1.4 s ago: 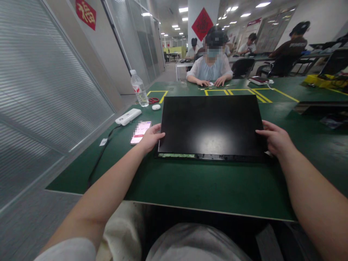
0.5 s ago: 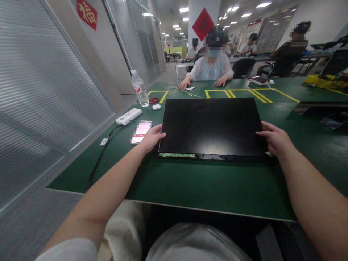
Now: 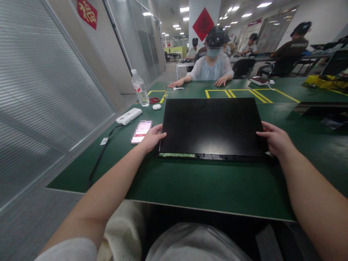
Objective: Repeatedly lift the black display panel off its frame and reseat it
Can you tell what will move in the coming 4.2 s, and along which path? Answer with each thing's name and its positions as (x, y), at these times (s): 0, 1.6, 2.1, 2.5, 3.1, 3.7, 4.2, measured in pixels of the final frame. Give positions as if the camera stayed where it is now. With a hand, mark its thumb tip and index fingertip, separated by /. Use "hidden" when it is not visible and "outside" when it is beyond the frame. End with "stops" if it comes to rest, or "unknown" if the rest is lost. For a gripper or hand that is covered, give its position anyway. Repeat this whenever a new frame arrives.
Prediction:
left hand: (168, 136)/(170, 126) (163, 130)/(165, 123) (166, 130)/(166, 124) (168, 132)/(168, 126) (170, 133)/(172, 127) stops
right hand: (255, 134)/(257, 122) (265, 123)/(259, 119) (265, 123)/(259, 122) (264, 123)/(259, 125) (260, 125)/(256, 126) (252, 130)/(251, 131) (250, 134)/(249, 133)

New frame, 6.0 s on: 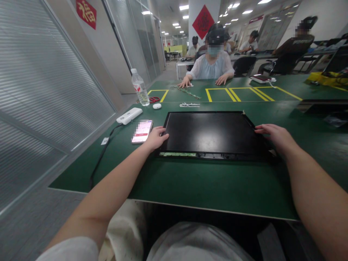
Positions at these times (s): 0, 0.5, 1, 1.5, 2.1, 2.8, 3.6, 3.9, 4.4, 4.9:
left hand: (169, 136)/(169, 132) (168, 136)/(169, 133) (169, 136)/(168, 132) (171, 137)/(169, 128) (171, 151)/(177, 142) (172, 150)/(175, 146) (171, 138)/(171, 131) (170, 138)/(171, 132) (170, 138)/(172, 133) (167, 136)/(165, 129)

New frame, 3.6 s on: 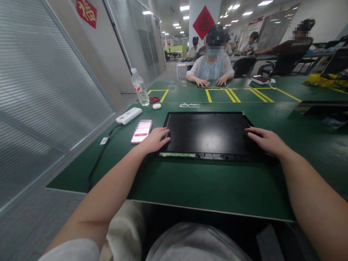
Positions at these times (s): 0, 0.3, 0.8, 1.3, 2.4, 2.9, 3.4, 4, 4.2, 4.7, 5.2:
left hand: (170, 138)/(170, 132) (170, 139)/(171, 133) (170, 139)/(171, 133) (166, 136)/(164, 130) (163, 128)/(164, 123) (164, 127)/(163, 121) (166, 126)/(164, 122) (170, 128)/(168, 122) (169, 129)/(169, 122) (164, 132)/(170, 124) (169, 127)/(171, 121)
right hand: (246, 135)/(244, 132) (246, 136)/(245, 132) (252, 132)/(250, 128) (256, 133)/(253, 130) (259, 135)/(257, 135) stops

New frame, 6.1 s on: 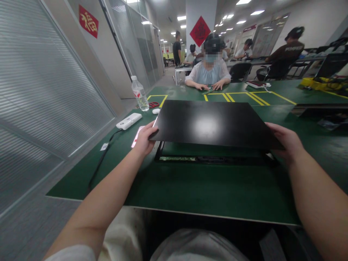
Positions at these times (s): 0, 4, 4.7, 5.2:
black display panel: (210, 123) (297, 124) (244, 116) (217, 125)
left hand: (159, 128)/(161, 121) (173, 145)/(173, 138) (160, 126)/(164, 125) (155, 129)/(161, 122)
right hand: (264, 126)/(259, 126) (297, 132)/(302, 131) (295, 126)/(296, 121) (275, 126)/(268, 120)

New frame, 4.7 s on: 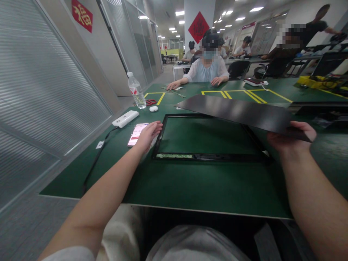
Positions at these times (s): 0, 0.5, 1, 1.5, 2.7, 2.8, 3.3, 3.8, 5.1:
black display panel: (242, 114) (215, 122) (200, 123) (198, 125) (204, 130) stops
left hand: (157, 123)/(162, 123) (152, 126)/(158, 119) (144, 124)/(152, 115) (148, 126)/(155, 115) (160, 133)/(162, 125) (160, 133)/(162, 126) (161, 136)/(165, 128) stops
right hand: (291, 123)/(292, 119) (272, 123)/(266, 117) (261, 128)/(250, 124) (260, 127)/(253, 123) (260, 128)/(261, 128) (259, 128)/(261, 128) (257, 130)/(258, 130) (253, 130)/(253, 133) (248, 134)/(248, 136)

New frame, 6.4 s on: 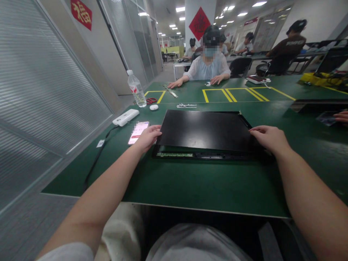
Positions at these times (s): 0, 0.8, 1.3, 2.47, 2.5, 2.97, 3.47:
left hand: (162, 135)/(163, 127) (162, 134)/(163, 127) (162, 134)/(163, 127) (165, 133)/(163, 126) (165, 133)/(163, 126) (166, 140)/(164, 133) (165, 140)/(165, 134)

